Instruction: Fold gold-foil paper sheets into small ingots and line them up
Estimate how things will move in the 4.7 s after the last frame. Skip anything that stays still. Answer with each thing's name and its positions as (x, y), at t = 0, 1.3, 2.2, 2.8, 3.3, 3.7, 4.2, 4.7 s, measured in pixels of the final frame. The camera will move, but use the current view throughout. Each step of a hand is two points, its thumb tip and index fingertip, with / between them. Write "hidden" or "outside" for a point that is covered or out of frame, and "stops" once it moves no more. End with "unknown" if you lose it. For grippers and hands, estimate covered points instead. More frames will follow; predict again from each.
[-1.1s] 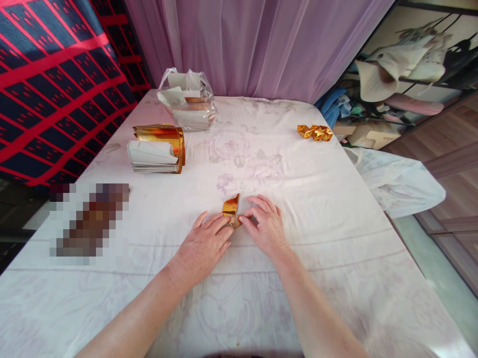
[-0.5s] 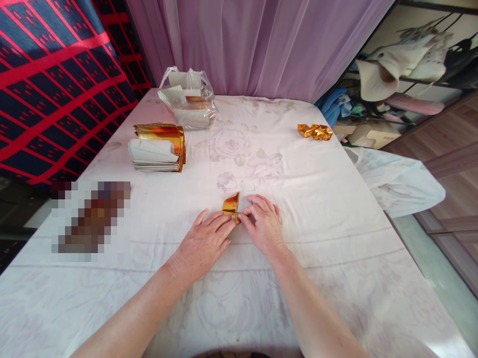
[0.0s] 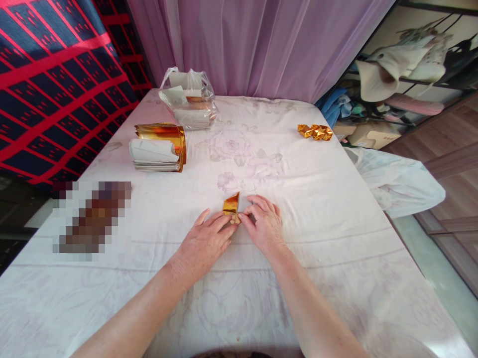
right hand: (241, 213)/(243, 217) (242, 213)/(242, 217) (241, 213)/(242, 215) (242, 213)/(247, 209) (250, 211)/(250, 210) (243, 215)/(246, 210) (248, 213)/(247, 212) (248, 213)/(247, 214)

